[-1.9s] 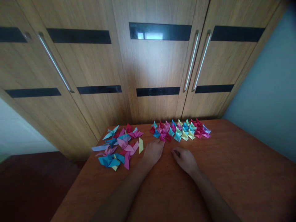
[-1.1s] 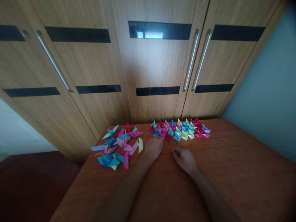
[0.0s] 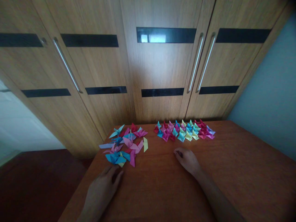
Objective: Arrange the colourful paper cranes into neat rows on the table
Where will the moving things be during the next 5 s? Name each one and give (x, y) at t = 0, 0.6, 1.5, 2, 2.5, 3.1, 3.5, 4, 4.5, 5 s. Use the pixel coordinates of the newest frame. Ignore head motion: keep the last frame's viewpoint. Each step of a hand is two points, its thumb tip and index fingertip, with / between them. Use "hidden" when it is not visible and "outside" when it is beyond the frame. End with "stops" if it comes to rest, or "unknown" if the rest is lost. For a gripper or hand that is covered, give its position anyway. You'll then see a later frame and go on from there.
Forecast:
small yellow paper crane: (121, 163) (122, 161) hidden hidden (158, 138) stops
large blue paper crane: (116, 158) (116, 158) (116, 158) (116, 158) (116, 158) (116, 159) (127, 160) (165, 148) (164, 152) (166, 151)
left hand: (120, 172)/(121, 171) (121, 169)/(124, 168) (159, 140)/(160, 141) (161, 141)/(162, 140) (113, 149)/(112, 146) (110, 159)/(109, 162) (119, 161)/(119, 162) (161, 152)/(160, 151) (163, 154)/(164, 158) (158, 151)/(158, 155)
right hand: (177, 153)/(175, 155) (177, 153)/(174, 154) (177, 152)/(175, 154) (177, 152)/(174, 154) (177, 153)/(175, 155) (177, 152)/(175, 154) (176, 149)/(174, 151) (168, 148)/(168, 147) (168, 152)/(168, 152) (177, 147)/(178, 153)

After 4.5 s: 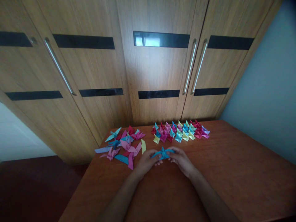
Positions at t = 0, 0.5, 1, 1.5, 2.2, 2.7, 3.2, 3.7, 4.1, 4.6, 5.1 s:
large blue paper crane: (163, 154) (165, 152) (163, 152) (163, 148) stops
large pink paper crane: (111, 154) (111, 154) (111, 154) (111, 154) (111, 154) (111, 154) (110, 154) (109, 154) (143, 152) (160, 159) (160, 169)
left hand: (162, 155)/(163, 159) (157, 153)/(157, 157) (158, 153)/(158, 157) (154, 151)/(155, 158) (155, 153)/(157, 159) (155, 153)/(158, 157) (112, 149)/(112, 145) (104, 157)/(105, 155) (142, 162)/(138, 158) (152, 163)/(149, 154) (158, 172)/(159, 174)
right hand: (167, 153)/(167, 154) (175, 148)/(176, 154) (171, 153)/(170, 155) (167, 149)/(169, 151) (163, 146)/(166, 148) (166, 154)/(168, 158) (166, 155)/(168, 162) (166, 155)/(168, 162) (151, 162)/(148, 161) (166, 161)/(164, 163) (164, 168)/(164, 173)

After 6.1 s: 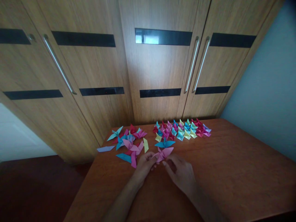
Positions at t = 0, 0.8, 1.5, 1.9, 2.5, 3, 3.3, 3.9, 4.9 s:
large pink paper crane: (163, 155) (181, 145) (178, 143) (178, 143) (178, 144) (177, 143) (177, 142) (178, 143) (180, 143)
left hand: (159, 155)/(158, 161) (162, 160)/(161, 164) (162, 162)/(162, 165) (162, 162)/(162, 165) (161, 163)/(162, 165) (161, 163)/(162, 165) (161, 163)/(162, 165) (161, 164)/(162, 166) (129, 146)/(130, 147)
right hand: (167, 162)/(167, 162) (185, 147)/(186, 148) (181, 145)/(182, 147) (180, 147)/(183, 151) (182, 145)/(185, 147) (181, 144)/(184, 147) (181, 144)/(184, 146) (181, 145)/(184, 147) (169, 156)/(170, 160)

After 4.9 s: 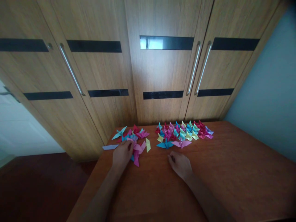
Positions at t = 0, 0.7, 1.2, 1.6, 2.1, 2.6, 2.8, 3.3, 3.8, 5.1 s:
large pink paper crane: (135, 146) (162, 153) (160, 162) (161, 160) (162, 158) (157, 151) (159, 154) (180, 146) (198, 145) (195, 143)
left hand: (132, 145)/(133, 146) (153, 152)/(154, 149) (158, 163)/(160, 164) (157, 160)/(158, 164) (153, 157)/(151, 162) (153, 153)/(152, 159) (157, 155)/(156, 161) (158, 156)/(159, 164) stops
right hand: (170, 156)/(172, 160) (165, 152)/(165, 154) (162, 159)/(161, 161) (168, 156)/(167, 161) (173, 150)/(176, 160) (166, 155)/(166, 157) (165, 158)/(164, 160) (186, 151)/(186, 151) (202, 148)/(203, 150) (197, 146)/(200, 149)

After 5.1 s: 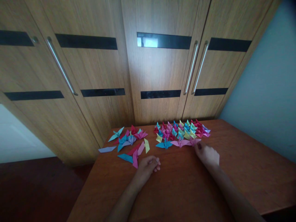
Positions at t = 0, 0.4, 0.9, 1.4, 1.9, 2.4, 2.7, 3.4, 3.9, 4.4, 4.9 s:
large blue paper crane: (122, 142) (122, 142) (122, 142) (118, 143) (149, 143) (166, 147) (163, 158) (165, 158) (163, 154) (161, 155) (196, 144)
left hand: (159, 158)/(160, 165) (151, 153)/(152, 157) (117, 146)/(116, 147) (113, 147)/(113, 146) (149, 152)/(149, 150) (155, 154)/(157, 153) (159, 158)/(160, 155) (158, 161)/(158, 164) (156, 157)/(156, 161) (158, 158)/(158, 162) (160, 160)/(160, 164)
right hand: (196, 145)/(198, 148) (172, 155)/(172, 158) (169, 159)/(169, 163) (169, 159)/(169, 163) (165, 157)/(161, 160) (169, 151)/(168, 155) (168, 158)/(167, 162) (174, 155)/(173, 158) (176, 149)/(176, 156) (166, 158)/(165, 159) (202, 149)/(200, 147)

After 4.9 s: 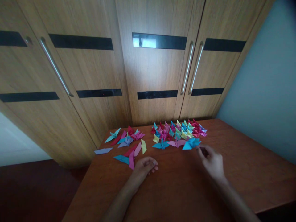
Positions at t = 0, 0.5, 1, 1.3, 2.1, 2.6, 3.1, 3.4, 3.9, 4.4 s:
large blue paper crane: (192, 144) (204, 142) stops
lavender paper crane: (127, 141) (127, 141) (127, 141) (127, 141) (127, 141) (127, 141) (130, 134) (162, 151) (161, 162) (162, 159)
left hand: (156, 161)/(157, 165) (156, 161)/(157, 165) (156, 161)/(157, 165) (156, 161)/(157, 165) (133, 144)/(134, 146) (123, 143)/(122, 143) (123, 137)/(122, 134) (155, 152)/(156, 150) (159, 163)/(160, 166) (157, 159)/(157, 164)
right hand: (198, 149)/(197, 147) (208, 144)/(209, 145) (204, 143)/(205, 142) (205, 142)/(207, 142) (164, 158)/(164, 163) (164, 160)/(164, 163) (163, 158)/(164, 163) (175, 149)/(168, 154) (164, 160)/(164, 162) (170, 155)/(171, 160)

